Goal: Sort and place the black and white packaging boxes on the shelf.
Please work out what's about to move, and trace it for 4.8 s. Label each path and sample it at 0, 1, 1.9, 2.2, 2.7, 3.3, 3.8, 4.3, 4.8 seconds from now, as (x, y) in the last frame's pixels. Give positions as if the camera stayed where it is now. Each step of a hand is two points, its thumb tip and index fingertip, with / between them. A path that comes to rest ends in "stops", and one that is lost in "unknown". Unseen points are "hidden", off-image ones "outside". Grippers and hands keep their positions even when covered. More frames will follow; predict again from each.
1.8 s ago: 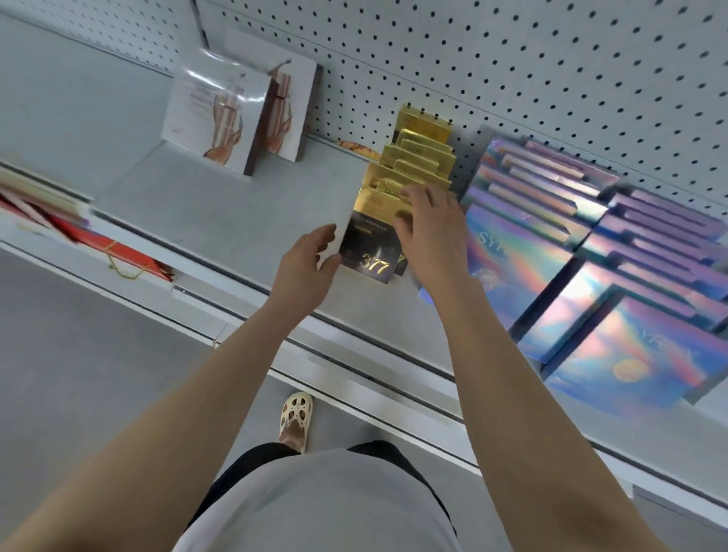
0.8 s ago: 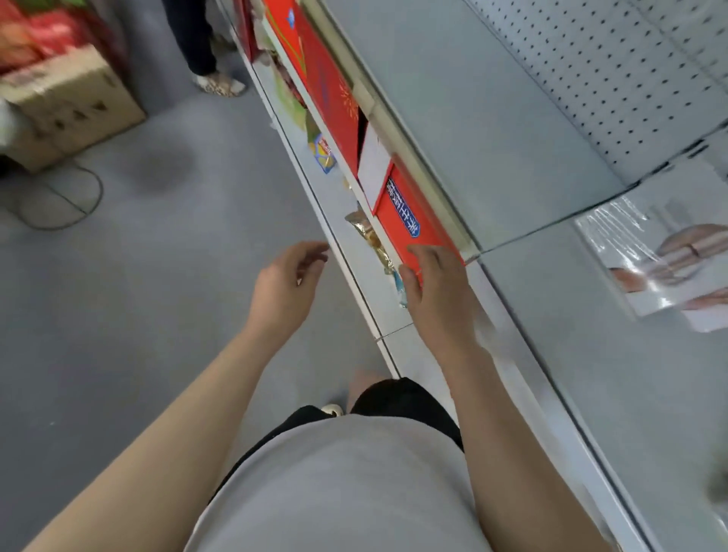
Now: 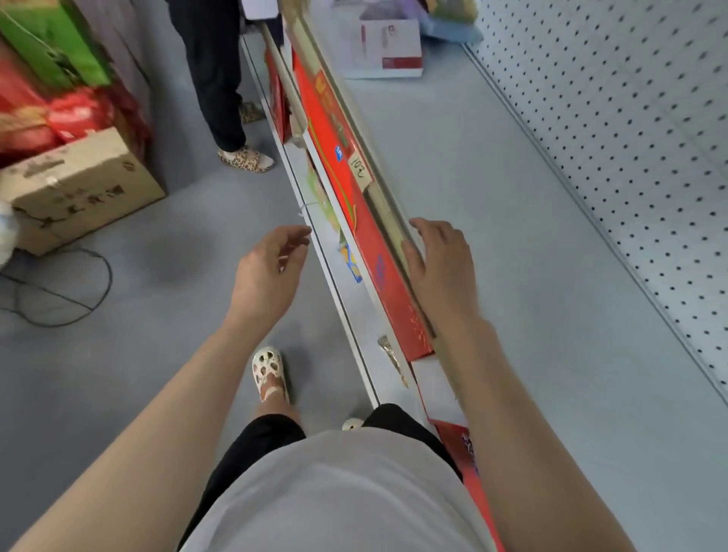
white box with red corner: (383, 48) (379, 3) outside outside (429, 42) (359, 190) outside outside hidden
black and gold 377 box: (453, 9) (453, 9) (456, 5) (453, 15) (429, 68) (432, 190) (435, 503) outside outside
left hand: (299, 249)/(309, 232) (357, 63)/(360, 23) outside outside (414, 28)/(414, 32) (417, 152)/(427, 157) (422, 469)/(436, 483) outside outside
right hand: (412, 243)/(414, 225) (411, 46)/(434, 62) (491, 23)/(504, 22) (466, 61)/(482, 52) (463, 97)/(466, 111) (378, 281)/(384, 287) outside outside outside

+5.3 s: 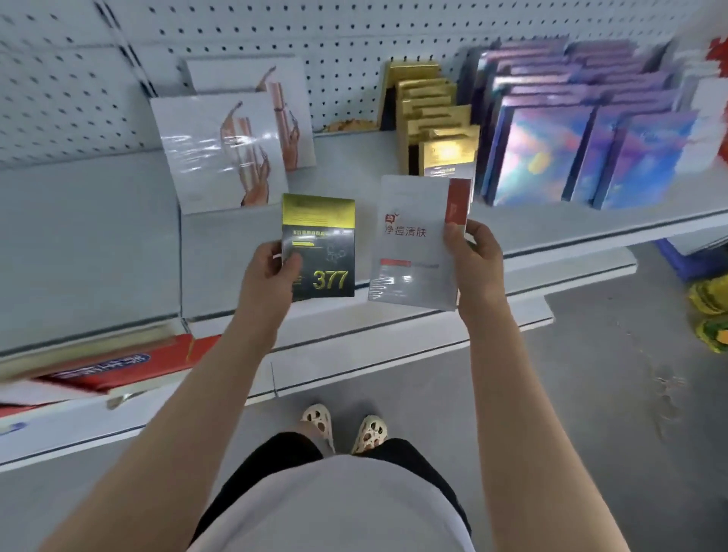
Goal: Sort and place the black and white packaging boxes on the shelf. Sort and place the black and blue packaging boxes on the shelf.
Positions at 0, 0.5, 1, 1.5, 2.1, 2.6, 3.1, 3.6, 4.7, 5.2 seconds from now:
white box with red corner: (419, 241) (463, 220) (531, 195) (544, 182) (634, 175) outside (706, 130) outside hidden hidden
black and gold 377 box: (318, 246) (365, 214) (435, 208) (429, 193) (433, 190) (433, 190) (433, 190) (433, 190) (433, 190) hidden
left hand: (298, 251)/(296, 241) (345, 220)/(345, 209) (432, 219)/(421, 210) (428, 206)/(402, 185) (601, 194)/(595, 173) outside/(718, 150) (703, 157)/(671, 134) (724, 143)/(711, 114) (438, 531)/(419, 512) outside
right hand: (449, 226)/(447, 227) (498, 204)/(493, 204) (557, 168)/(550, 171) (575, 157)/(564, 159) (674, 153)/(668, 142) outside (719, 119)/(726, 88) outside (449, 402)/(424, 400) (147, 458)/(131, 461)

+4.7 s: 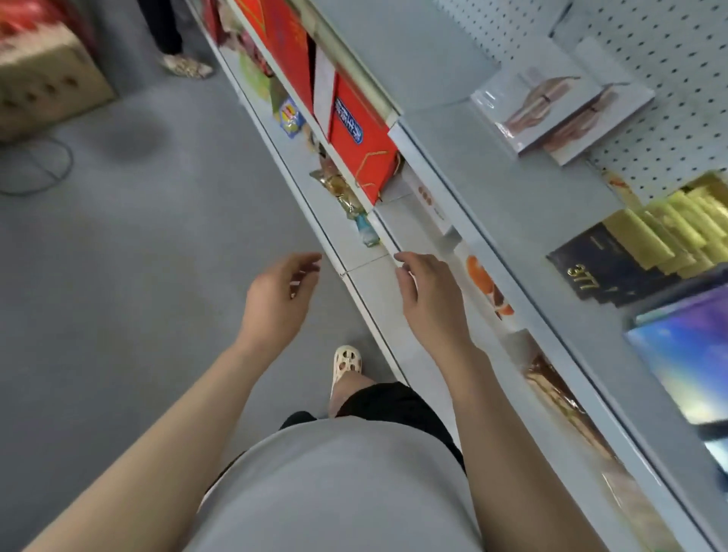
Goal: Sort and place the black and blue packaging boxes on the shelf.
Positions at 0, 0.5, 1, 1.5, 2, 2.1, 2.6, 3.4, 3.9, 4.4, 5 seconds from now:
left hand: (309, 275)/(319, 258) (243, 124)/(248, 113) (183, 8)/(189, 1) outside outside outside outside outside outside outside outside
right hand: (405, 270)/(398, 257) (318, 110)/(313, 109) (259, 3)/(258, 4) outside outside outside outside outside outside outside outside

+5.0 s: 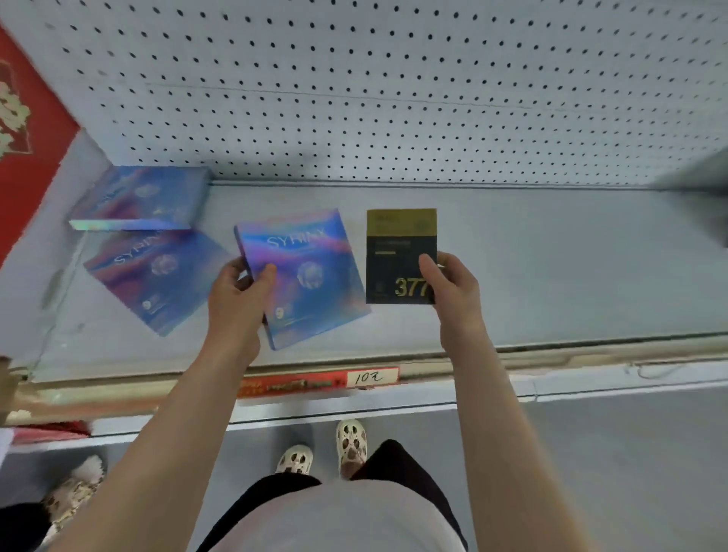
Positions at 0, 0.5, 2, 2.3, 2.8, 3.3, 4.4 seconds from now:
black and gold 377 box: (402, 256) (645, 457) outside outside outside outside outside
blue holographic SYRINX box: (303, 277) (505, 379) outside outside outside outside outside
left hand: (271, 265)/(264, 260) (486, 342)/(490, 337) outside outside outside outside outside
right hand: (422, 257)/(418, 259) (658, 482)/(644, 475) outside outside outside outside outside

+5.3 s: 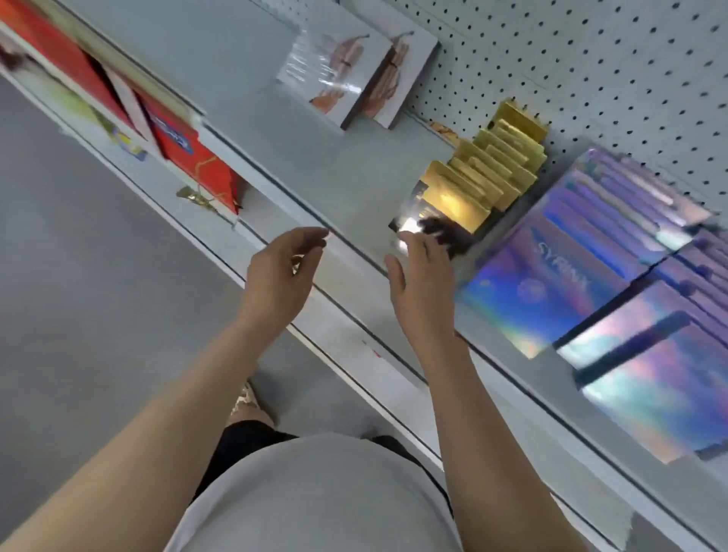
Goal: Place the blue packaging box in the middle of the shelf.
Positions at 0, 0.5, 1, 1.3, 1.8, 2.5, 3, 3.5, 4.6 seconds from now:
left hand: (314, 248)/(326, 231) outside/(5, 172) outside outside outside outside outside outside outside
right hand: (392, 255)/(400, 240) (131, 168)/(140, 153) (17, 44)/(28, 40) outside outside outside outside outside outside

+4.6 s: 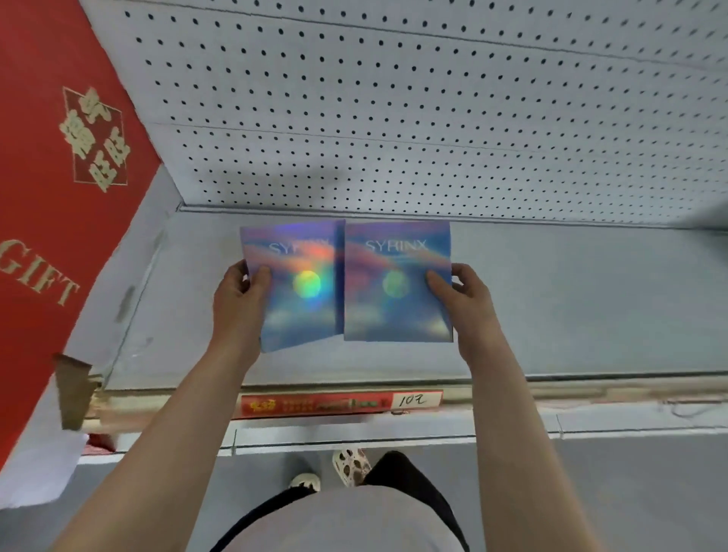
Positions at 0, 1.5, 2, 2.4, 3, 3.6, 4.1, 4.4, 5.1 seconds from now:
blue holographic SYRINX box: (296, 285) outside outside outside outside outside outside outside outside
blue holographic SYRINX box: (397, 281) outside outside outside outside outside outside outside outside
left hand: (265, 266)/(265, 264) outside outside outside outside outside outside outside outside
right hand: (428, 278)/(431, 276) outside outside outside outside outside outside outside outside

